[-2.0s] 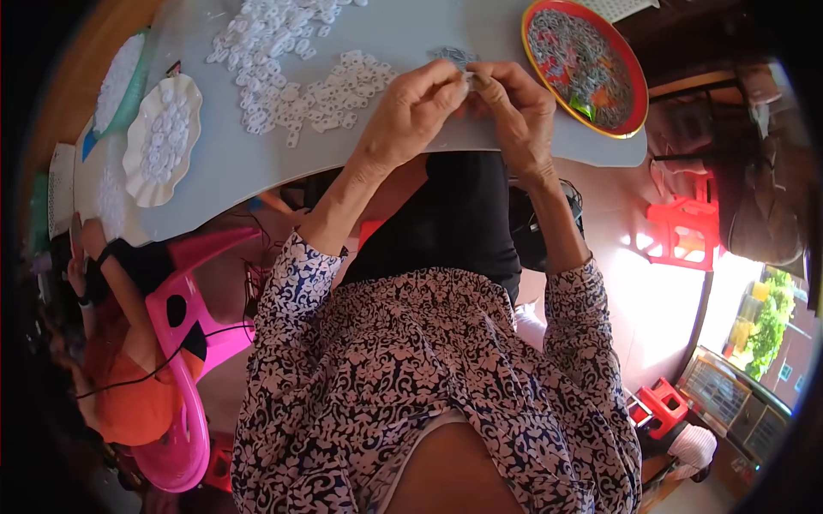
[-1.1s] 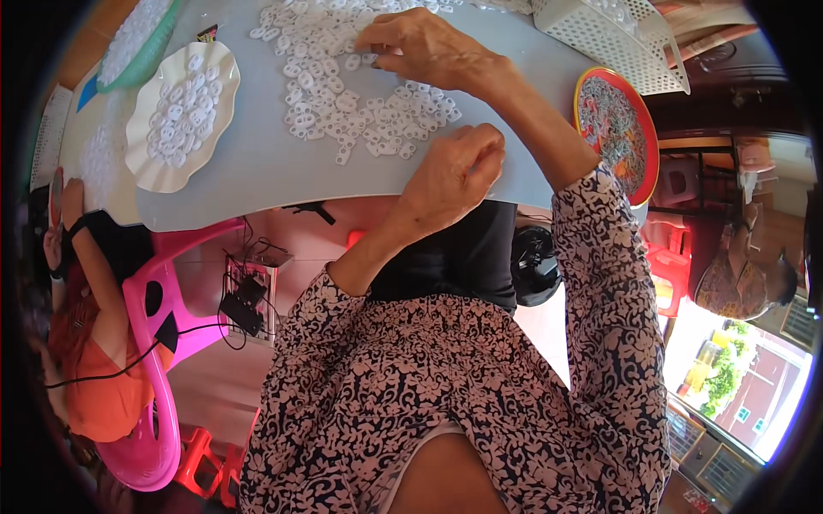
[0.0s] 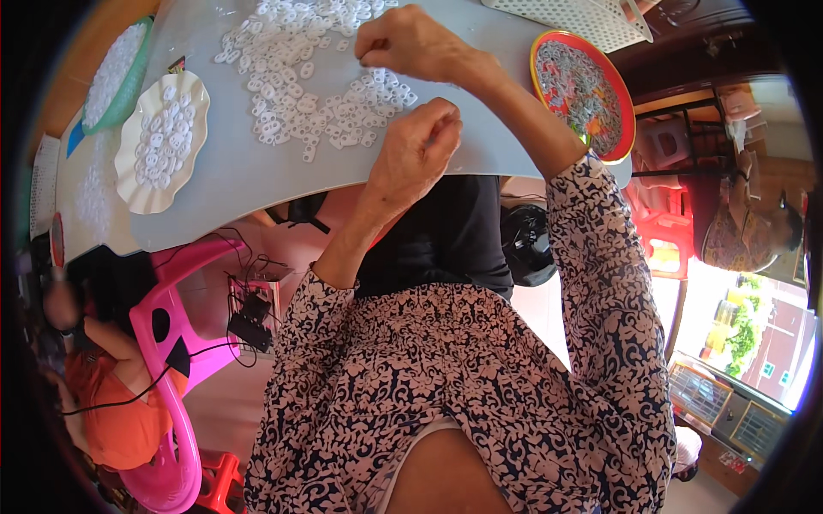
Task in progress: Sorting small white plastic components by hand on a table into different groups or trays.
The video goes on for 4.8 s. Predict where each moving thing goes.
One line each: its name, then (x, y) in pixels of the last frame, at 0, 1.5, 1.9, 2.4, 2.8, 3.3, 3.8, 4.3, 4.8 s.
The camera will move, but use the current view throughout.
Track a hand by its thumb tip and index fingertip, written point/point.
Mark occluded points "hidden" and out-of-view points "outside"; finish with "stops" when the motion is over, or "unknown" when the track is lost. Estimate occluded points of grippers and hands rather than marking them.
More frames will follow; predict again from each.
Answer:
left hand: (455, 125)/(452, 128) (446, 114)/(444, 121) (446, 116)/(444, 125) (440, 114)/(438, 121) (450, 114)/(451, 120) (458, 111)/(458, 117) stops
right hand: (371, 55)/(364, 54) (467, 77)/(465, 77) (459, 64)/(465, 66) (458, 92)/(454, 87) (470, 109)/(461, 102) (475, 101)/(474, 84) (473, 105)/(472, 87) (470, 108)/(460, 114) (472, 102)/(463, 110)

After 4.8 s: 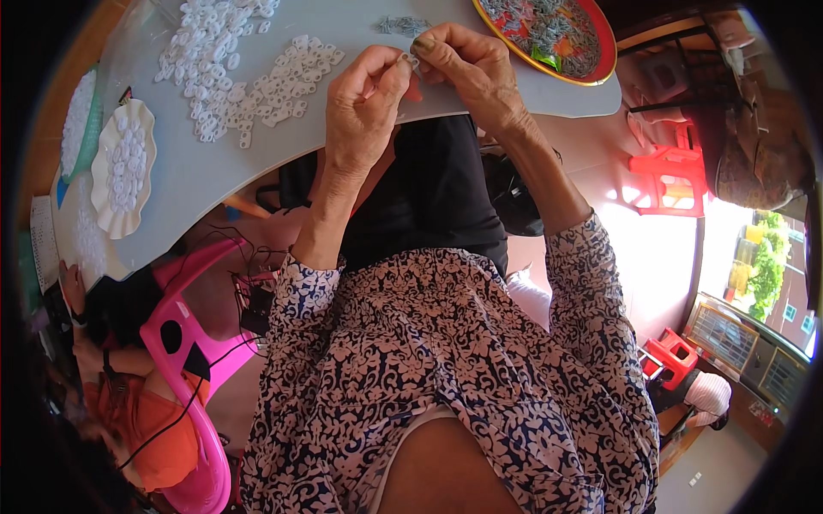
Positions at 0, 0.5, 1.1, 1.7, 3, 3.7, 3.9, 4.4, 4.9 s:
small white oval plastic cover: hidden hidden hidden (396, 42) (407, 28) (410, 37) (406, 40) (407, 50) (411, 54)
left hand: (407, 64)/(411, 68) (411, 62)/(413, 62) (239, 64)/(231, 56) (382, 47)/(394, 49) (392, 27)/(403, 30) (402, 39)/(399, 55) (397, 40)/(396, 56) (394, 41)/(389, 57) (400, 47)/(395, 60)
right hand: (421, 43)/(415, 56) (424, 49)/(418, 50) (427, 53)/(424, 53) (431, 40)/(419, 42) (420, 51)/(427, 32) (423, 51)/(427, 30) (413, 56)/(414, 31) (393, 73)/(404, 43) (402, 73)/(413, 53)

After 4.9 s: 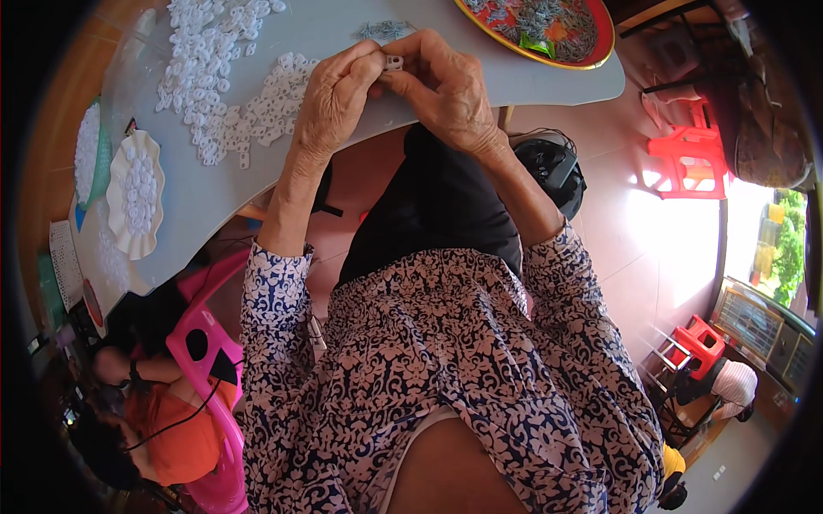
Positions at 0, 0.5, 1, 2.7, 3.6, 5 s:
left hand: (380, 53)/(380, 66) (381, 60)/(381, 67) (388, 60)/(387, 73) (398, 100)/(395, 104) (380, 100)/(375, 100) (377, 96)/(375, 98)
right hand: (387, 78)/(395, 57) (392, 69)/(389, 58) (400, 56)/(396, 50) (303, 40)/(300, 38) (258, 84)/(256, 87) (273, 48)/(273, 43)

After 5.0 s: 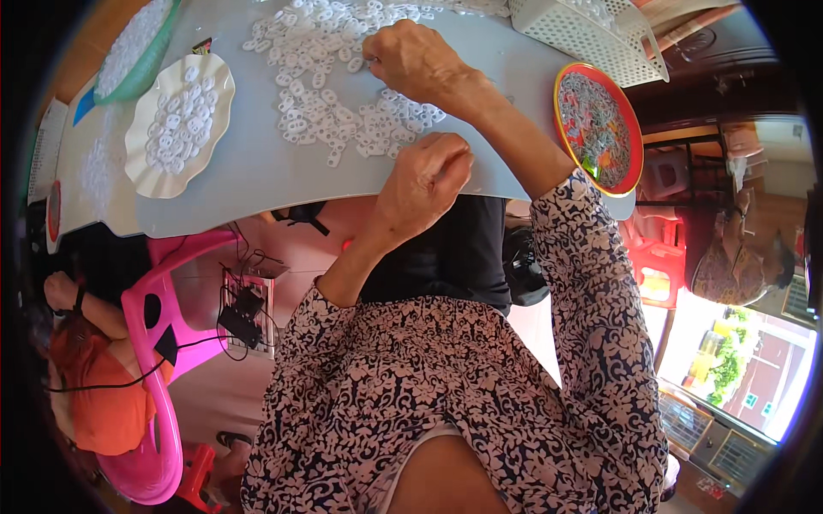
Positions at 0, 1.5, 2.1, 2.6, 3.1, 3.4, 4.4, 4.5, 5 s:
small white oval plastic piece: hidden (458, 129) (463, 139) (454, 135) (469, 145) (468, 149) (473, 152) stops
left hand: (466, 159)/(463, 160) (455, 133)/(452, 135) (461, 141)/(455, 147) (452, 135)/(447, 142) (465, 141)/(463, 149) (466, 143)/(461, 153) (473, 150)/(466, 157) (474, 150)/(469, 156) (476, 146)/(472, 152)
right hand: (380, 62)/(381, 57) (501, 83)/(502, 77) (486, 68)/(494, 67) (475, 113)/(474, 105) (486, 137)/(480, 128) (484, 141)/(480, 123) (485, 143)/(475, 147) (483, 143)/(476, 148) (486, 133)/(479, 147)

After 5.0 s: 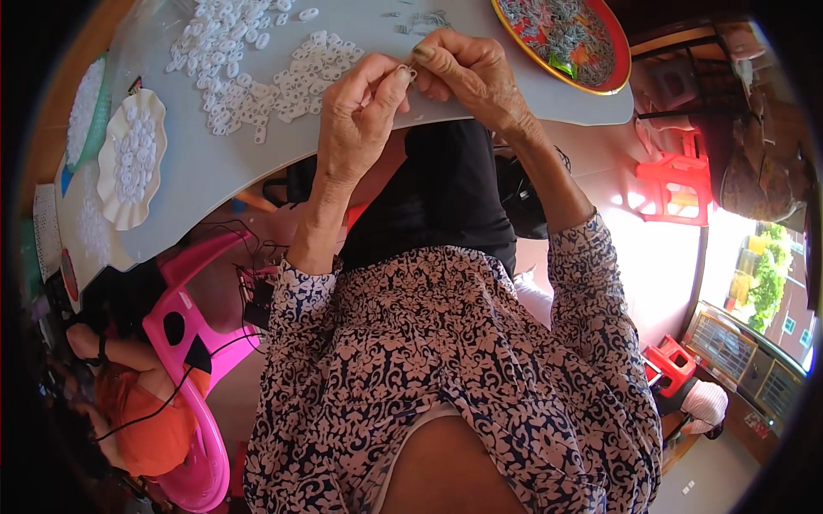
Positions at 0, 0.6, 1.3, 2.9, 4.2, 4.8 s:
small white oval plastic piece: (409, 73) (406, 73) (413, 60) (410, 53) (397, 62) (400, 64)
small white oval plastic cover: hidden hidden hidden (387, 57) (403, 46) (401, 52)
left hand: (406, 73)/(407, 81) (406, 78)/(403, 85) (244, 87)/(252, 70) (388, 63)/(389, 48) (390, 39)/(391, 35) (393, 42)/(389, 60)
right hand: (413, 54)/(415, 74) (410, 65)/(408, 71) (422, 55)/(417, 60) (420, 49)/(409, 49) (410, 59)/(408, 32) (394, 78)/(397, 43)

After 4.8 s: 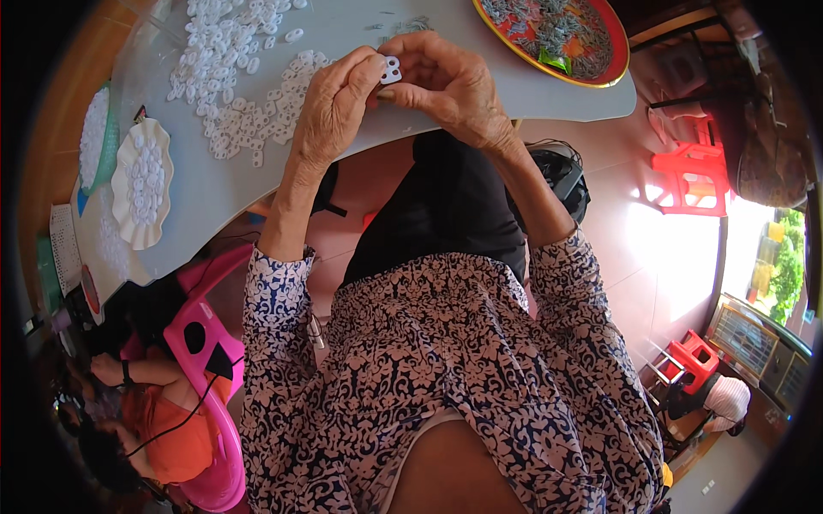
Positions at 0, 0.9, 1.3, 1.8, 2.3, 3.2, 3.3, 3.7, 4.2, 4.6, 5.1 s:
small white oval plastic cover: (391, 63) (398, 73) (399, 66) (403, 78) (405, 76) hidden hidden hidden hidden hidden hidden
left hand: (380, 54)/(381, 72) (388, 62)/(384, 82) (389, 57)/(387, 79) (393, 65)/(388, 86) (391, 66)/(389, 93) (402, 90)/(396, 84) (399, 93)/(394, 87) (427, 103)/(426, 94) (427, 105)/(425, 95) (424, 105)/(420, 94) (386, 85)/(394, 90)
right hand: (386, 90)/(386, 55) (387, 91)/(402, 73) (390, 84)/(400, 67) (393, 94)/(410, 78) (410, 77)/(404, 70) outside outside (275, 54)/(267, 55) (309, 59)/(304, 59) (307, 58)/(304, 63) (323, 36)/(317, 31)

